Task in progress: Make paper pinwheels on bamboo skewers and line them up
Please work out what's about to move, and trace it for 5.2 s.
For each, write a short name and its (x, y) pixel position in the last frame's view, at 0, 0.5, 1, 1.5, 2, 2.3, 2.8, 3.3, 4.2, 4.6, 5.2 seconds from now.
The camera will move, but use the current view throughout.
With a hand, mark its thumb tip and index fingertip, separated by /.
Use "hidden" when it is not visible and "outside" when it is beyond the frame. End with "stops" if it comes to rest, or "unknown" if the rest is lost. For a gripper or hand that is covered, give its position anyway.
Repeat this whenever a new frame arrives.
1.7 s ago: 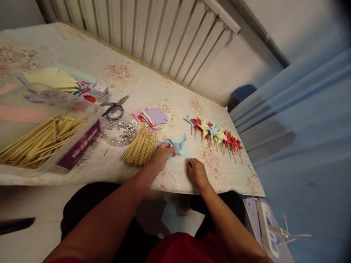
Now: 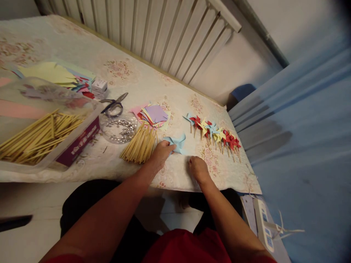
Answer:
silver thumbtack: hidden hidden hidden hidden (190, 152) (180, 148) (178, 148) hidden hidden hidden hidden
right hand: (191, 162)/(191, 163) (191, 161)/(190, 163) (191, 163)/(190, 163) (191, 165)/(188, 166) (192, 153)/(191, 154) (182, 149)/(181, 151) stops

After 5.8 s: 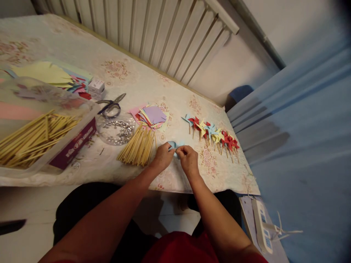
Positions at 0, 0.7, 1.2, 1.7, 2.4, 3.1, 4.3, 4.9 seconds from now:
light blue paper pinwheel: (175, 147) (174, 146) (174, 146) (174, 146) (175, 146) (176, 146) (178, 149) (182, 157)
left hand: (174, 149)/(174, 151) (173, 149)/(174, 150) (174, 148)/(175, 150) (173, 148)/(174, 149) (173, 148)/(175, 148) (175, 148)/(175, 146) (180, 151)/(178, 152) (182, 160)/(179, 160)
right hand: (179, 150)/(177, 153) (178, 150)/(177, 153) (178, 149)/(177, 152) (178, 149)/(177, 152) (176, 149)/(182, 144) (177, 148)/(177, 149) (179, 151)/(177, 150) (182, 159)/(182, 160)

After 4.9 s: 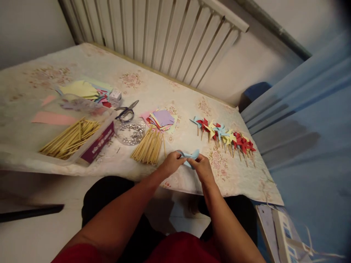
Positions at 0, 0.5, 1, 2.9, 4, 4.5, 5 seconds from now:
light blue paper pinwheel: (188, 157) (199, 166) (214, 171) hidden (213, 169) stops
bamboo skewer: (164, 145) (164, 145) (164, 145) (191, 163) (175, 166) (174, 160) (179, 160)
left hand: (188, 159)/(185, 160) (188, 173)/(186, 174) (181, 175)/(182, 177) (201, 189)/(195, 192) (174, 175)/(173, 176) (177, 166)/(173, 162) (182, 162)/(182, 163)
right hand: (188, 159)/(189, 160) (202, 167)/(200, 167) (217, 171)/(214, 170) unknown

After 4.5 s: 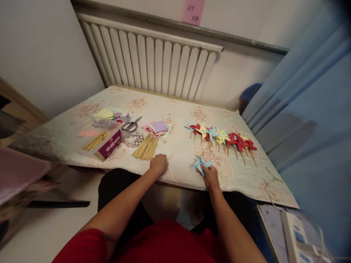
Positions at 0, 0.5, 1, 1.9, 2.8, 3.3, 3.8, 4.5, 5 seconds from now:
light blue paper pinwheel: (200, 164) (200, 165) (200, 164) (200, 164) (200, 164) (186, 177) (177, 174) (177, 169) (177, 169)
bamboo skewer: (167, 159) (172, 159) (170, 162) (171, 164) (171, 165) (172, 166) (181, 165) (181, 162) (181, 162)
left hand: (167, 162)/(164, 160) (171, 159)/(172, 160) (176, 159)/(173, 159) (176, 159)/(178, 155) (176, 160)/(176, 157) (177, 163)/(178, 160) (179, 173)/(180, 166) stops
right hand: (200, 165)/(201, 165) (200, 165)/(201, 165) (201, 164)/(202, 166) (201, 165)/(202, 165) (200, 165)/(202, 165) (187, 175)/(189, 176) (184, 172)/(181, 173) (184, 168)/(181, 170) (184, 168)/(181, 170)

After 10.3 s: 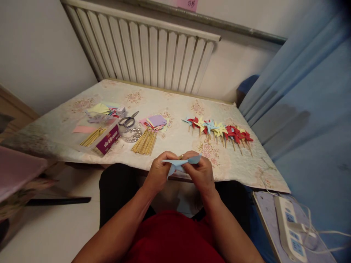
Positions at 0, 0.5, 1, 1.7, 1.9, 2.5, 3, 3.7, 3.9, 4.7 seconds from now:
light blue paper pinwheel: (179, 163) (180, 162) (181, 159) (181, 159) (181, 159) (180, 160) (183, 158) (175, 152) (176, 152) (178, 152)
bamboo skewer: hidden hidden hidden hidden hidden hidden (177, 180) (173, 171) stops
left hand: (178, 164)/(176, 162) (177, 160)/(177, 163) (179, 164)/(178, 164) (181, 166)/(178, 166) (182, 165)/(179, 166) (181, 166)/(177, 168) (182, 172)/(182, 175) (177, 172)/(175, 174) stops
right hand: (182, 161)/(181, 163) (181, 160)/(182, 162) (182, 159)/(185, 158) (183, 160)/(184, 158) (183, 160)/(183, 158) (181, 161)/(180, 160) (185, 160)/(184, 159) (193, 161)/(189, 162) (188, 163)/(189, 160) (184, 162)/(184, 161)

